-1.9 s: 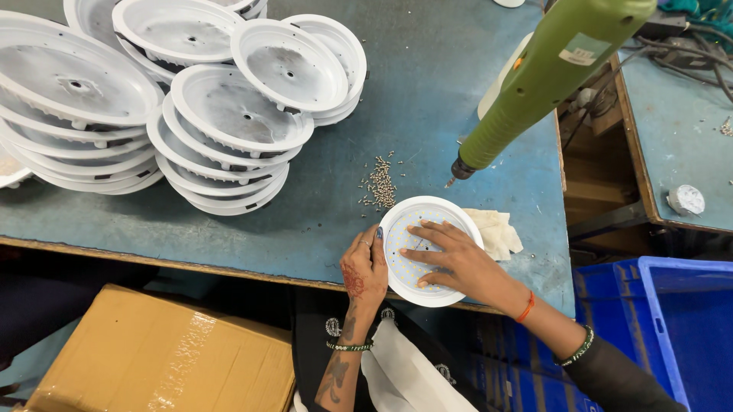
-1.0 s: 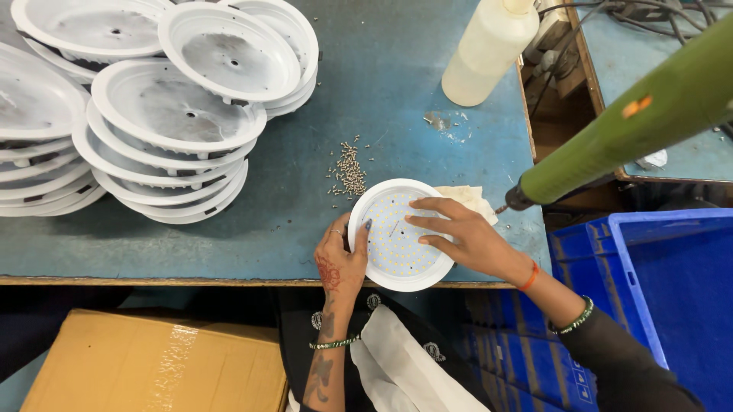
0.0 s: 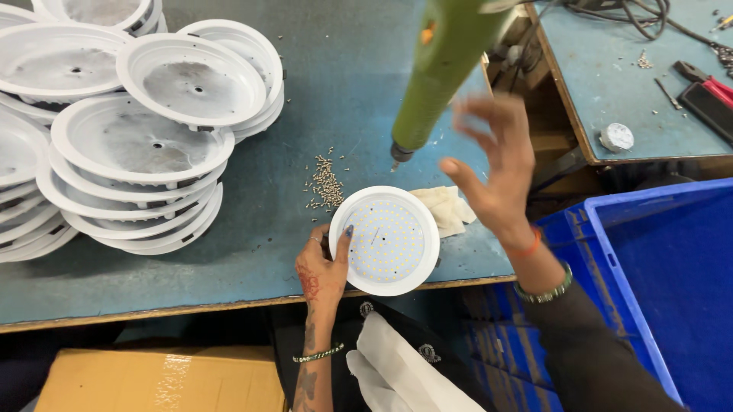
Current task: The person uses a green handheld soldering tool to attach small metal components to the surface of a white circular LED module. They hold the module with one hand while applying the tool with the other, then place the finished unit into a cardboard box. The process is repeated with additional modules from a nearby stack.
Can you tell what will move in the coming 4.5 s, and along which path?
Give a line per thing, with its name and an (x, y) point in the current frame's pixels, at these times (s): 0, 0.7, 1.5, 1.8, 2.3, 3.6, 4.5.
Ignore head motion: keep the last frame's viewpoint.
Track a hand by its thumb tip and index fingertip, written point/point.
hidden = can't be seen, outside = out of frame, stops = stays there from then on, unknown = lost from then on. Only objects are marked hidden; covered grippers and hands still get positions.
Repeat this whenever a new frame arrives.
green electric screwdriver: (438, 69) (551, 130) (491, 156) (479, 161) (473, 168) (529, 150) (446, 194)
left hand: (349, 231)/(335, 228) (411, 301)/(398, 233) (396, 290)/(396, 236) (398, 289)/(395, 233) (398, 287)/(395, 233) (313, 219)/(316, 204) (296, 243)/(298, 238)
right hand: (442, 163)/(479, 106) (575, 151)/(574, 97) (526, 184)/(450, 167) (515, 183)/(441, 169) (506, 190)/(436, 174) (573, 170)/(468, 168) (459, 161)/(443, 181)

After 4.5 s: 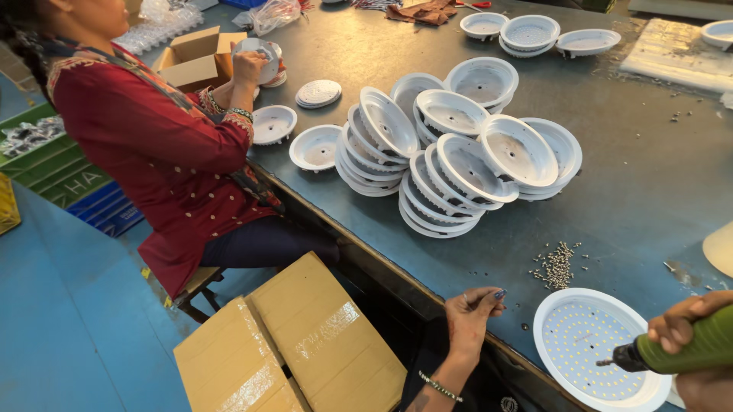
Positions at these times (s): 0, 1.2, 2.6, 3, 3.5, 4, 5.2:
green electric screwdriver: (693, 347) outside (703, 268) (694, 260) outside outside outside
white circular LED module: (598, 349) (598, 349) (592, 335) (593, 336) (592, 324) stops
left hand: (499, 291)/(500, 289) (572, 353)/(563, 318) (578, 387)/(587, 332) (587, 391)/(589, 334) (514, 261)/(514, 251) (506, 260)/(511, 258) (557, 326)/(555, 316)
right hand: outside/(700, 329) outside/(674, 306) outside/(651, 261) outside/(645, 258) outside/(726, 274) outside/(706, 291) outside/(680, 284)

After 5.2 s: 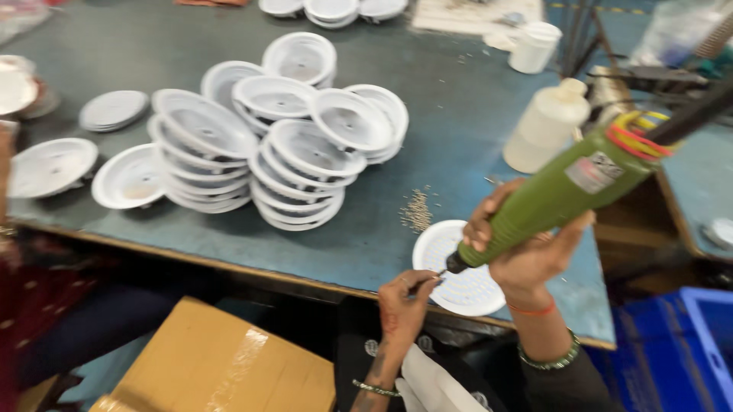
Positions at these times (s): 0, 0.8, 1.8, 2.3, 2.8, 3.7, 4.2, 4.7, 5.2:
green electric screwdriver: (555, 195) (550, 198) (558, 249) (550, 250) (544, 244) (594, 220) (578, 210) (571, 204) (564, 205)
left hand: (436, 281)/(433, 272) (442, 275)/(438, 265) (449, 307)/(464, 289) (447, 308)/(460, 289) (449, 304)/(463, 284) (395, 224)/(393, 224) (422, 270)/(419, 262) (444, 286)/(432, 274) (446, 285)/(437, 266)
right hand: (603, 221)/(501, 218) (589, 220)/(489, 219) (595, 274)/(511, 254) (582, 273)/(505, 255) (577, 257)/(503, 250) (644, 242)/(539, 228) (633, 235)/(521, 231) (617, 236)/(506, 216) (610, 235)/(500, 226)

